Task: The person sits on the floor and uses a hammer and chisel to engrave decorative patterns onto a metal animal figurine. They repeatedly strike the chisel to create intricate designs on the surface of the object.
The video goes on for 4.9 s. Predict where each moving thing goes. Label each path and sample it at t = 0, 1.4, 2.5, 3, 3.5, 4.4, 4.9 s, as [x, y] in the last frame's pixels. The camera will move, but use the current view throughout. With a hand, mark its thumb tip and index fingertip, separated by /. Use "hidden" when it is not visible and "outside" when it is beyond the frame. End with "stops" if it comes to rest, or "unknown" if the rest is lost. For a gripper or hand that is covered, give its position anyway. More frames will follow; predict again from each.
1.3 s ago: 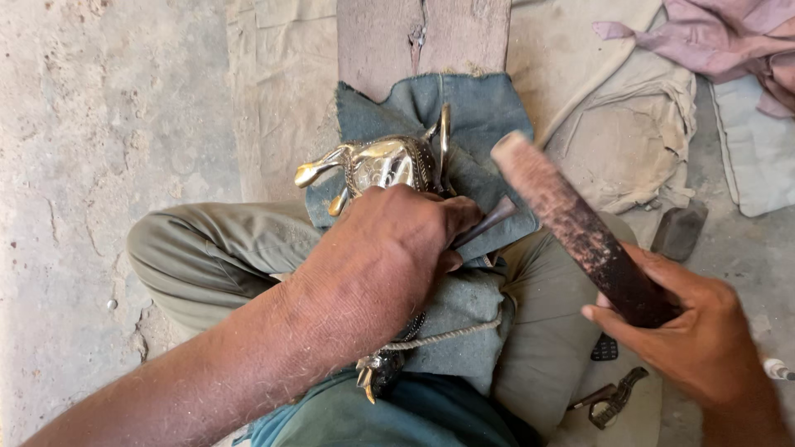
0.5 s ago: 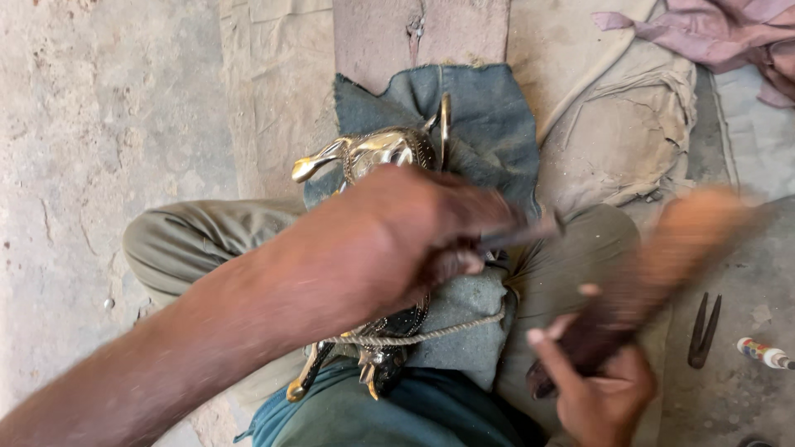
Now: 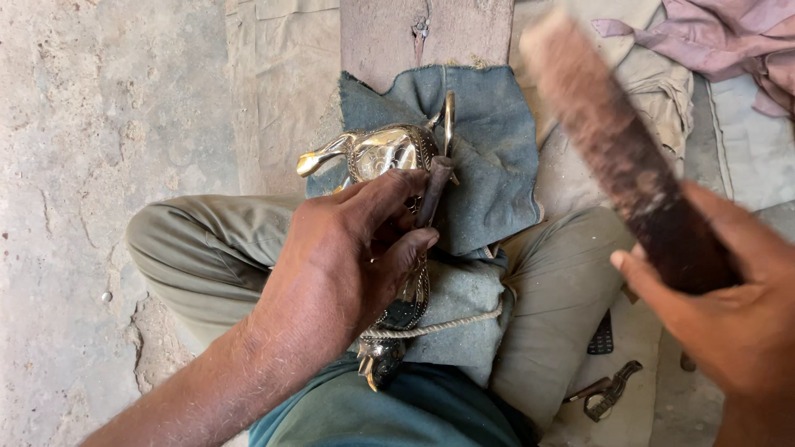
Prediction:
wooden mallet stick: [627, 161] [756, 116] [688, 250] [671, 345] [695, 291] [542, 154] [527, 148]
metal chisel: [431, 199] [387, 213] [493, 237] [524, 284] [449, 200] [438, 203] [435, 216]
left hand: [430, 244]/[425, 197] [414, 243]/[385, 222] [459, 273]/[492, 230] [494, 273]/[481, 282] [444, 246]/[450, 186] [427, 256]/[415, 222] [427, 264]/[432, 207]
right hand: [626, 255]/[654, 219] [590, 184]/[632, 122] [589, 331]/[609, 308] [538, 360]/[550, 358] [614, 300]/[671, 245] [586, 247]/[588, 189] [592, 237]/[585, 169]

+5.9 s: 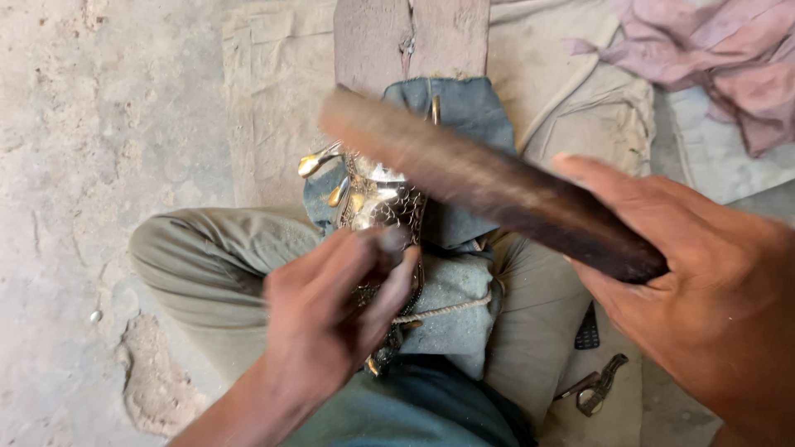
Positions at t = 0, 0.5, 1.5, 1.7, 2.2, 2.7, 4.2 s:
wooden mallet stick: [491, 186] [513, 331] [513, 331] [513, 331] [595, 278] [645, 114] [630, 101]
metal chisel: [391, 246] [252, 174] [382, 159] [454, 85] [521, 102] [544, 120] [532, 112]
left hand: [413, 256]/[399, 243] [277, 186]/[279, 171] [393, 182]/[405, 148] [452, 137]/[471, 106] [485, 154]/[533, 95] [495, 168]/[565, 98] [488, 166]/[541, 86]
right hand: [589, 262]/[593, 182] [529, 319]/[553, 279] [533, 249]/[551, 226] [531, 249]/[552, 224] [608, 334]/[623, 318] [711, 283]/[744, 230] outside

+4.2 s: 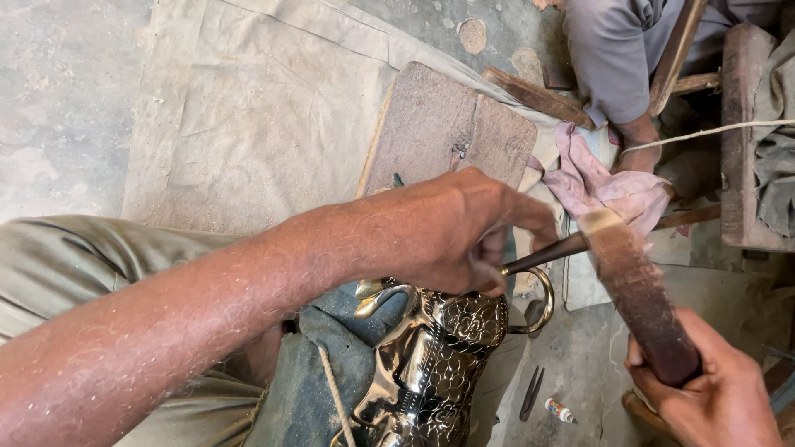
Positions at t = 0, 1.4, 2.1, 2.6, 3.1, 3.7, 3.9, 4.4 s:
wooden mallet stick: [637, 298] [623, 258] [668, 317] [732, 346] [737, 386] [735, 342] [656, 330] [757, 262]
metal chisel: [544, 255] [515, 242] [556, 285] [560, 298] [567, 303] [564, 297] [546, 285] [470, 223]
left hand: [494, 286]/[553, 231] [489, 263]/[526, 224] [506, 307]/[577, 273] [515, 316]/[594, 289] [512, 320]/[597, 298] [515, 313]/[593, 288] [498, 296]/[568, 270] [471, 271]/[461, 235]
right hand: [648, 344]/[646, 307] [641, 339]/[647, 288] [621, 378]/[646, 340] [638, 394]/[661, 367] [649, 389]/[678, 354] [668, 376]/[701, 346] [642, 383]/[680, 344] [638, 334]/[670, 299]

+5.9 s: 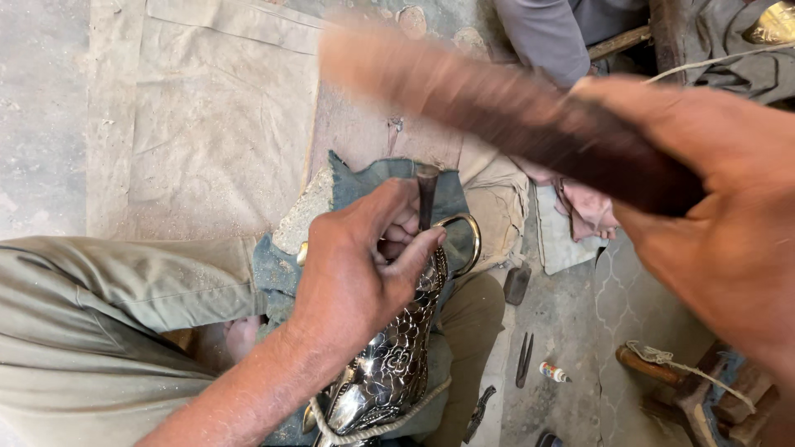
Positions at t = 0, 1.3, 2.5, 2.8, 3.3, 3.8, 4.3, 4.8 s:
wooden mallet stick: [515, 118] [547, 144] [624, 144] [592, 226] [586, 239] [604, 242] [665, 288] [668, 316]
metal chisel: [426, 201] [442, 196] [464, 207] [478, 225] [484, 236] [491, 238] [490, 264] [496, 274]
left hand: [440, 240]/[416, 209] [447, 243]/[439, 192] [451, 254]/[456, 196] [453, 264]/[466, 213] [455, 269]/[480, 216] [461, 271]/[498, 218] [449, 284]/[495, 248] [461, 267]/[504, 252]
right hand: [605, 172]/[576, 91] [608, 195]/[580, 144] [612, 247]/[617, 185] [608, 278]/[618, 228] [600, 303]/[617, 282] [578, 311]/[594, 285] [577, 322]/[603, 299] [571, 328]/[591, 312]

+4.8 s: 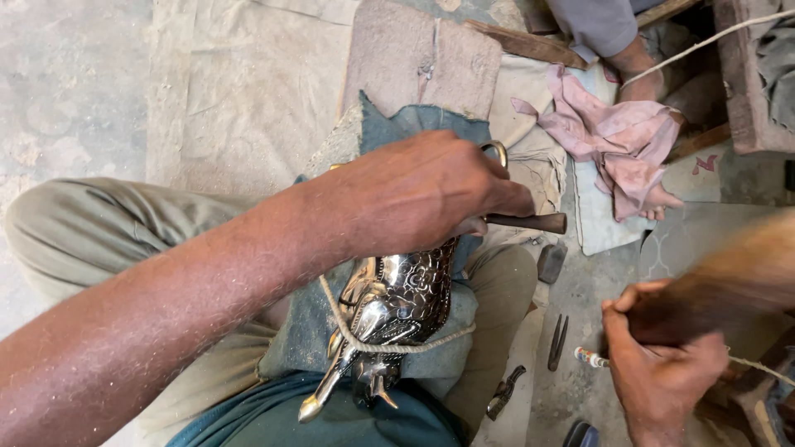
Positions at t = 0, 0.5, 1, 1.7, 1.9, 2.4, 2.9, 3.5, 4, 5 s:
wooden mallet stick: [720, 286] [626, 285] [581, 292] [583, 308] [579, 314] [621, 337] [669, 411] [611, 333] [562, 319] [688, 227]
metal chisel: [524, 222] [521, 235] [518, 240] [520, 253] [523, 259] [534, 273] [523, 278] [630, 113] [484, 143] [516, 165]
left hand: [488, 215]/[534, 201] [484, 220]/[531, 213] [481, 239]/[499, 220] [497, 227]/[536, 238] [495, 242]/[539, 250] [521, 246]/[539, 256] [501, 250]/[526, 261] [520, 127]/[591, 105] [457, 181]/[486, 140] [474, 193]/[517, 145]
right hand: [608, 300]/[631, 283] [577, 316]/[601, 297] [550, 323]/[572, 304] [540, 334]/[567, 318] [536, 336]/[562, 322] [560, 334]/[589, 335] [568, 327]/[617, 341] [533, 321]/[559, 319] [512, 337]/[531, 313] [606, 303]/[631, 278]

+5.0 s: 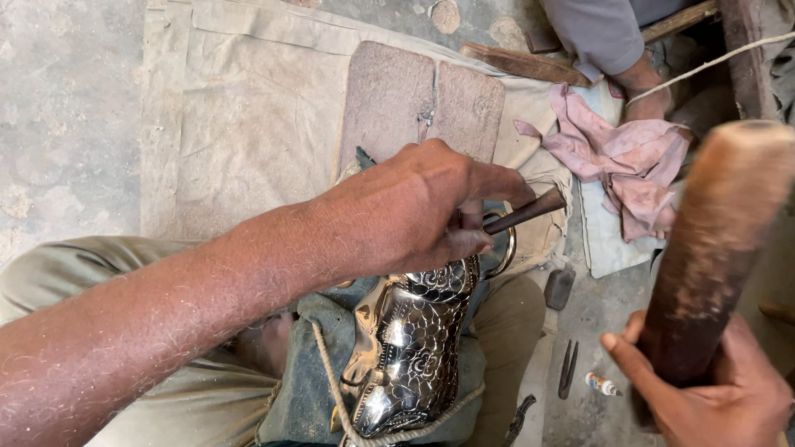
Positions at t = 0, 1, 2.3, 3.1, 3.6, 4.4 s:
wooden mallet stick: [706, 267] [740, 271] [652, 154] [725, 109] [760, 129] [725, 149]
metal chisel: [524, 212] [461, 187] [456, 191] [449, 181] [426, 196] [450, 217]
left hand: [480, 242]/[524, 191] [454, 235]/[467, 171] [459, 239]/[449, 177] [461, 228]/[447, 169] [447, 238]/[427, 179] [458, 252]/[438, 202]
right hand: [620, 342]/[646, 319] [651, 336]/[689, 307] [715, 201]/[704, 158] [723, 217]/[698, 151] [724, 262]/[701, 186] [698, 254]/[681, 219]

